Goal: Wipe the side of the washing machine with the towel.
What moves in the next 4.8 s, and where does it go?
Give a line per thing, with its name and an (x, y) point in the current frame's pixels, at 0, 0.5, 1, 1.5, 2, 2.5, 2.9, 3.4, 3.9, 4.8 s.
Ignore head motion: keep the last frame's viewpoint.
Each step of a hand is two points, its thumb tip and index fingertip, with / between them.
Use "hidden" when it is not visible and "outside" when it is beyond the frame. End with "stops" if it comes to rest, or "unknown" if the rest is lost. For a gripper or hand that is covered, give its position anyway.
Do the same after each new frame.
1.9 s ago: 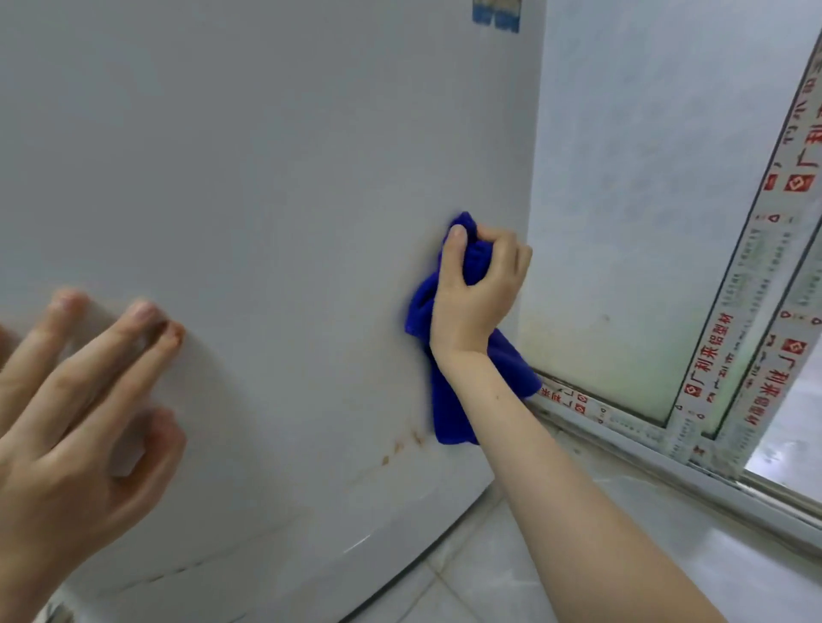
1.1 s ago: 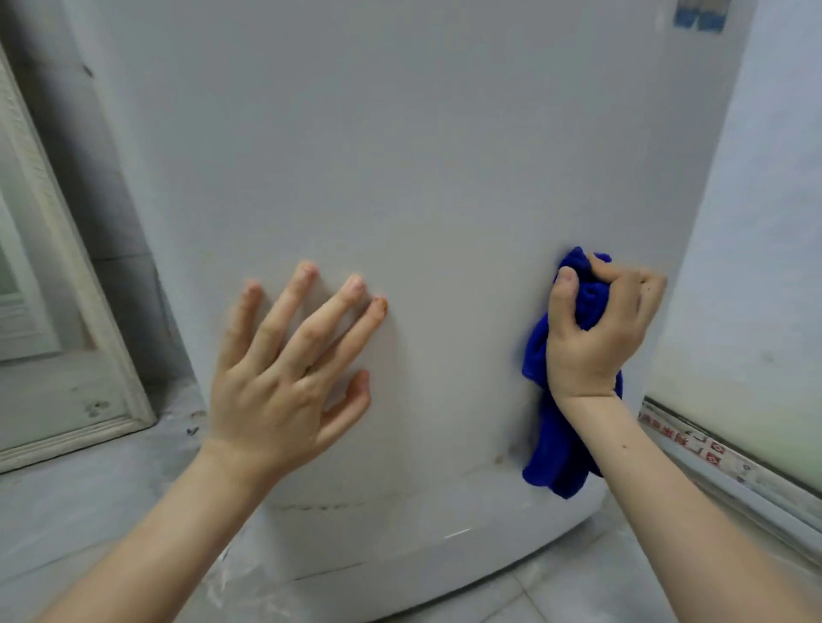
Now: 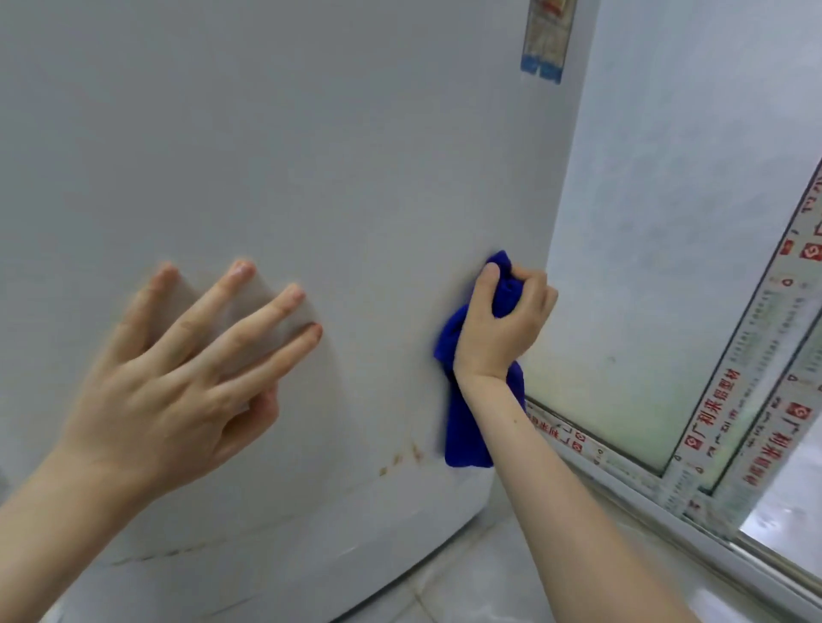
blue towel: (456, 366) (437, 448) (442, 471) (407, 458) (391, 449) (386, 516) (408, 386) (342, 583) (307, 589) outside
left hand: (261, 363)/(306, 309) (262, 367)/(306, 314) (261, 365)/(303, 313) (257, 365)/(301, 318) (256, 367)/(300, 320) (254, 367)/(300, 319) (235, 382)/(280, 336) (232, 394)/(283, 349) (115, 479)/(151, 432) (61, 490)/(38, 408)
right hand: (498, 267)/(505, 277) (497, 352)/(497, 363) (492, 384)/(494, 391) (464, 348)/(468, 351) (455, 333)/(461, 333) (452, 404)/(457, 413) (447, 255)/(457, 258) (417, 493)/(422, 504) (391, 495)/(394, 502) (256, 548)/(286, 553)

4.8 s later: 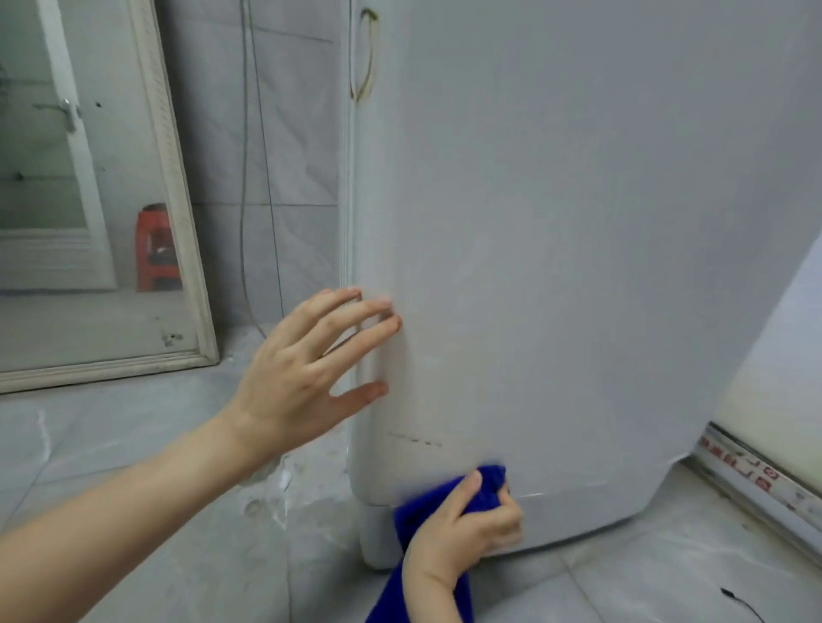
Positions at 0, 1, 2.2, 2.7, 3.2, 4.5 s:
blue towel: (414, 527) (369, 557) (490, 430) (379, 441) (382, 476) (408, 549)
left hand: (385, 370)/(392, 308) (367, 383)/(356, 293) (334, 356)/(354, 271) (319, 332)/(344, 277) (351, 365)/(363, 308) (372, 453)/(354, 402)
right hand: (469, 462)/(486, 476) (395, 483)/(413, 472) (415, 335)/(426, 308) (415, 323)/(427, 306) (395, 353)/(409, 333) (486, 475)/(495, 480)

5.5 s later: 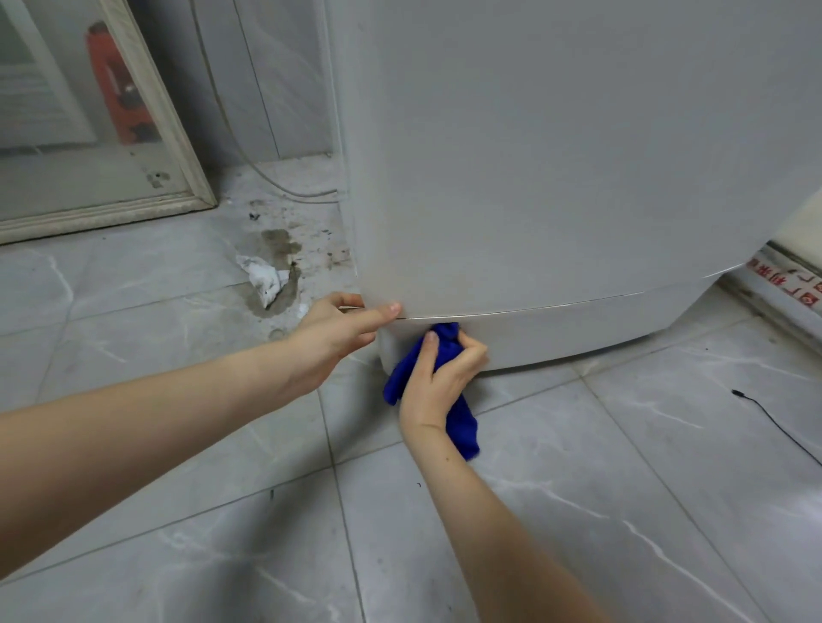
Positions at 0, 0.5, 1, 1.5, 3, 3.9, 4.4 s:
blue towel: (408, 379) (451, 381) (556, 379) (615, 367) (373, 365) (390, 366) (375, 375)
left hand: (397, 307)/(377, 304) (405, 313)/(375, 301) (411, 311)/(371, 312) (389, 314)/(367, 318) (373, 294)/(362, 266) (374, 294)/(362, 266) (357, 350)/(364, 327)
right hand: (433, 335)/(449, 335) (482, 332)/(498, 329) (617, 314)/(625, 312) (682, 306)/(694, 307) (398, 331)/(410, 340) (417, 320)/(430, 325) (392, 337)/(407, 335)

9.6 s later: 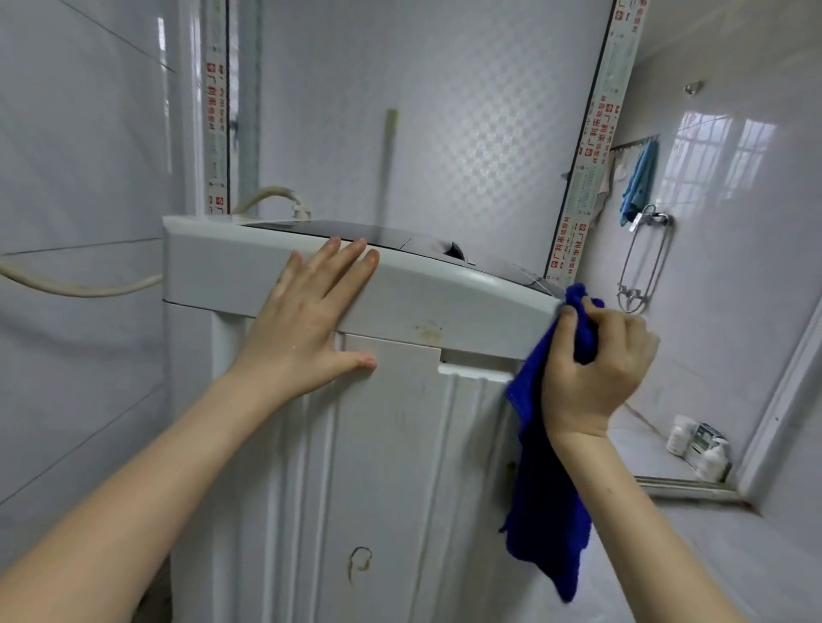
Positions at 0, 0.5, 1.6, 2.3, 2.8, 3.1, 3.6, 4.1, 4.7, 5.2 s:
blue towel: (542, 450) (520, 451) (443, 413) (306, 389) (325, 394) (235, 376) (226, 382) (461, 440) (475, 493) (553, 469)
left hand: (373, 362)/(367, 248) (355, 364)/(357, 252) (335, 354)/(320, 245) (286, 338)/(271, 241) (246, 342)/(209, 243) (216, 347)/(168, 252) (195, 353)/(168, 262) (194, 351)/(167, 262) (442, 382)/(452, 308) (442, 380)/(451, 305)
right hand: (576, 309)/(580, 315) (548, 307)/(554, 310) (446, 332)/(452, 269) (311, 307)/(320, 250) (290, 310)/(297, 253) (255, 303)/(265, 247) (227, 306)/(233, 252) (479, 384)/(501, 330) (514, 426)/(545, 395) (570, 429)/(598, 407)

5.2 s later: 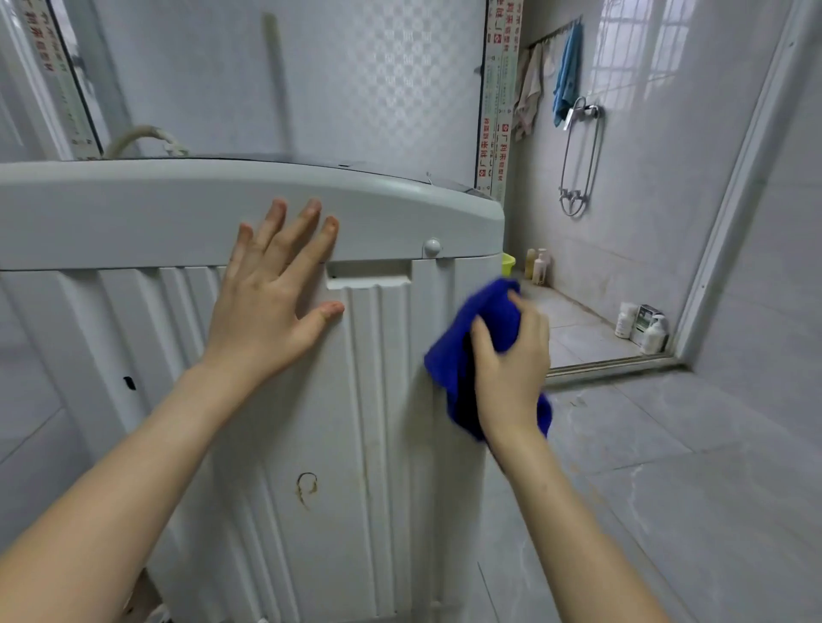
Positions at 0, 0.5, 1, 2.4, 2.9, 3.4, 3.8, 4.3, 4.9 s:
blue towel: (465, 360) (449, 394) (471, 401) (435, 471) (446, 471) (429, 481) (443, 404) (413, 502) (336, 504)
left hand: (336, 296)/(325, 213) (339, 309)/(325, 227) (347, 330)/(325, 246) (359, 450)/(330, 388) (361, 451)/(329, 387) (309, 435)/(258, 378) (296, 437)/(256, 381) (297, 437)/(256, 380) (255, 419)/(220, 375)
right hand: (475, 319)/(501, 292) (465, 307)/(496, 285) (467, 348)/(497, 318) (434, 392)/(444, 355) (417, 412)/(419, 376) (416, 410)/(411, 379) (408, 337)/(414, 295) (406, 444)/(411, 379) (350, 435)/(353, 395)

